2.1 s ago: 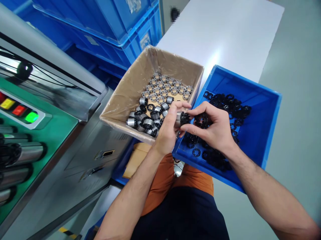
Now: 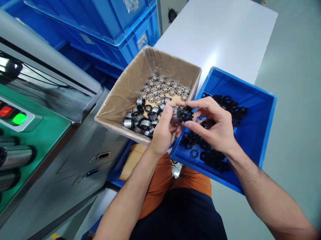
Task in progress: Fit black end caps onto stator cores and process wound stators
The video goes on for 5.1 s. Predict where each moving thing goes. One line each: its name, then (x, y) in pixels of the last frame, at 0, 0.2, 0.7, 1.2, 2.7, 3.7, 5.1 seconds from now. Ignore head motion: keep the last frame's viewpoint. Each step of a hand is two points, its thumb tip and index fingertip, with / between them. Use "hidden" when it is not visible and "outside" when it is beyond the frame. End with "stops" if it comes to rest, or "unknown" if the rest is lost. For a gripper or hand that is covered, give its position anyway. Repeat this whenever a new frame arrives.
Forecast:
silver stator core: hidden hidden hidden hidden (182, 116) (178, 120) (181, 123)
handful of black end caps: hidden hidden hidden hidden (214, 117) (202, 121) (201, 124)
left hand: (174, 99)/(182, 107) (175, 103)/(184, 106) (186, 109)/(186, 108) (161, 99)/(159, 89) (207, 122)/(191, 113) (173, 105)/(183, 109) (182, 110)/(188, 108)
right hand: (182, 123)/(184, 106) (181, 123)/(183, 109) (183, 121)/(188, 104) (185, 143)/(187, 123) (197, 113)/(201, 105) (190, 115)/(184, 112) (189, 117)/(183, 119)

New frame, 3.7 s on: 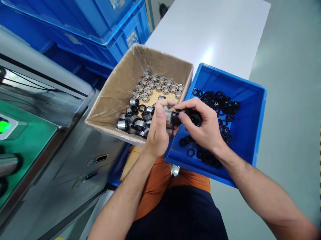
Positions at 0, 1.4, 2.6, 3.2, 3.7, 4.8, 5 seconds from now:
silver stator core: (169, 119) (172, 122) (169, 115) (169, 118) (155, 103) hidden hidden
silver stator core: (169, 132) (171, 135) (167, 131) hidden hidden (166, 116) (169, 118)
handful of black end caps: (194, 118) (193, 122) (199, 116) (196, 120) (204, 106) (193, 118) (193, 118)
left hand: (161, 104)/(175, 107) (172, 109)/(180, 106) (165, 103)/(175, 111) (179, 115)/(179, 108) (172, 108)/(163, 103) (163, 101)/(175, 107) (165, 103)/(178, 108)
right hand: (181, 113)/(174, 110) (180, 115)/(174, 117) (185, 109)/(183, 106) (182, 112)/(173, 113) (204, 83)/(197, 99) (171, 128)/(171, 108) (169, 129)/(173, 111)

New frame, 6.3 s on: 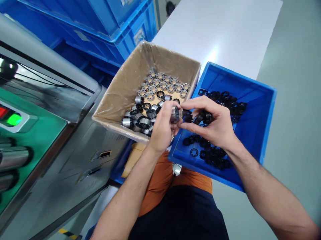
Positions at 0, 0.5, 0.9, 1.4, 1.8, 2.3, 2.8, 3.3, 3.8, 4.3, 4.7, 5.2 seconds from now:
silver stator core: hidden hidden hidden hidden (151, 92) (156, 80) (171, 110) (175, 115) (177, 118) (176, 115) (174, 114) (175, 116)
silver stator core: hidden hidden hidden hidden hidden (148, 72) (171, 125) (174, 131) (177, 134) (174, 131) (172, 129) (175, 130)
handful of black end caps: (203, 118) (200, 118) (199, 120) (198, 109) (202, 105) (206, 115) (206, 117) (203, 119) (202, 120) (204, 119) (208, 119) (204, 119)
left hand: (170, 99)/(181, 109) (170, 100)/(182, 106) (182, 106)/(185, 107) (155, 91)/(153, 97) (151, 99)/(154, 91) (157, 78)/(151, 79) (162, 91)/(178, 103) (176, 105)/(182, 109) (174, 110)/(187, 112) (180, 114)/(185, 106) (166, 100)/(181, 103) (171, 109)/(186, 109)
right hand: (178, 127)/(179, 107) (179, 126)/(178, 108) (178, 128)/(178, 111) (192, 101)/(188, 105) (188, 106)/(189, 102) (185, 125)/(182, 98) (181, 124)/(184, 106) (178, 132)/(183, 114) (178, 132)/(181, 114) (179, 124)/(185, 107) (180, 122)/(187, 103) (174, 128)/(181, 112)

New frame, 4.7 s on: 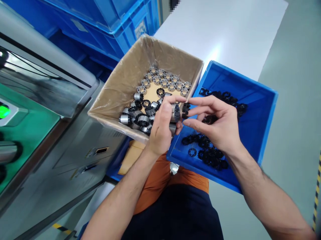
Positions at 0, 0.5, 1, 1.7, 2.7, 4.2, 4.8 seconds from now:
silver stator core: (175, 113) (176, 115) (176, 114) (179, 117) (172, 119) hidden hidden
silver stator core: (172, 128) (175, 130) (174, 131) (177, 134) hidden hidden hidden
handful of black end caps: (210, 120) (206, 120) (206, 121) (203, 122) (197, 110) hidden hidden
left hand: (167, 99)/(182, 102) (172, 107)/(187, 108) (174, 103)/(187, 105) (180, 111)/(191, 107) (187, 113)/(185, 106) (174, 113)/(167, 100) (173, 108)/(168, 102)
right hand: (181, 122)/(189, 102) (175, 128)/(183, 111) (174, 127)/(183, 109) (176, 129)/(183, 114) (188, 113)/(190, 103) (205, 105)/(216, 88) (200, 107)/(210, 100)

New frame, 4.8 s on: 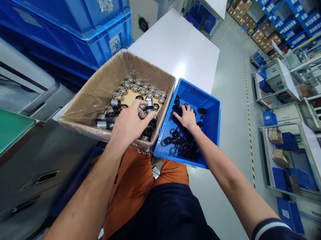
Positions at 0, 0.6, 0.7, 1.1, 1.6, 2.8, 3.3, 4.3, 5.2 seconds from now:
silver stator core: hidden (124, 104) (122, 102) (141, 107) (160, 121) (159, 119) (154, 115) (159, 114) (139, 108)
handful of black end caps: hidden (183, 112) (188, 118) (188, 116) (182, 122) (176, 119) (181, 114) (182, 115) (187, 112)
left hand: (155, 112)/(149, 107) (130, 90)/(122, 92) (127, 87)/(122, 92) (149, 92)/(145, 100) (177, 121)/(166, 121) (159, 105)/(166, 103) (171, 112)/(161, 113) (160, 100)/(163, 112) (153, 110)/(143, 104)
right hand: (175, 112)/(182, 106) (177, 109)/(178, 108) (180, 108)/(179, 109) (187, 110)/(184, 110) (176, 115)/(174, 114) (163, 116)/(164, 118) (167, 111)/(178, 115) (166, 119)/(170, 109) (185, 100)/(182, 102)

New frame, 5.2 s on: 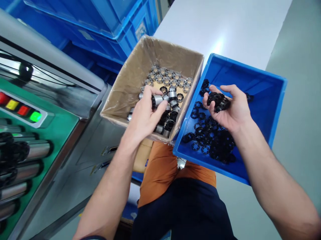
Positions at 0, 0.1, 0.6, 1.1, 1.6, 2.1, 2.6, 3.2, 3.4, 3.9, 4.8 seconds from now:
pair of silver stator cores: hidden hidden hidden (154, 83) (176, 110) (176, 112) (169, 106) (177, 114) (178, 115) (168, 110) (171, 113)
handful of black end caps: (218, 102) (214, 103) (208, 104) (210, 100) (215, 108) (207, 106) (206, 112) (204, 116) (205, 116) (205, 107) (208, 113)
left hand: (171, 102)/(162, 96) (167, 104)/(160, 98) (146, 89)/(147, 83) (161, 82)/(151, 81) (178, 86)/(182, 95) (195, 115)/(187, 109) (192, 109)/(175, 101) (180, 101)/(188, 98) (176, 100)/(188, 99) (183, 94)/(177, 103) (194, 110)/(182, 113)
right hand: (215, 85)/(212, 88) (210, 89)/(208, 91) (199, 104)/(201, 97) (200, 98)/(195, 91) (191, 111)/(207, 105) (194, 116)/(198, 111) (184, 124)/(189, 100) (180, 129)/(182, 110) (181, 130)/(183, 111) (191, 111)/(191, 90) (189, 118)/(191, 110)

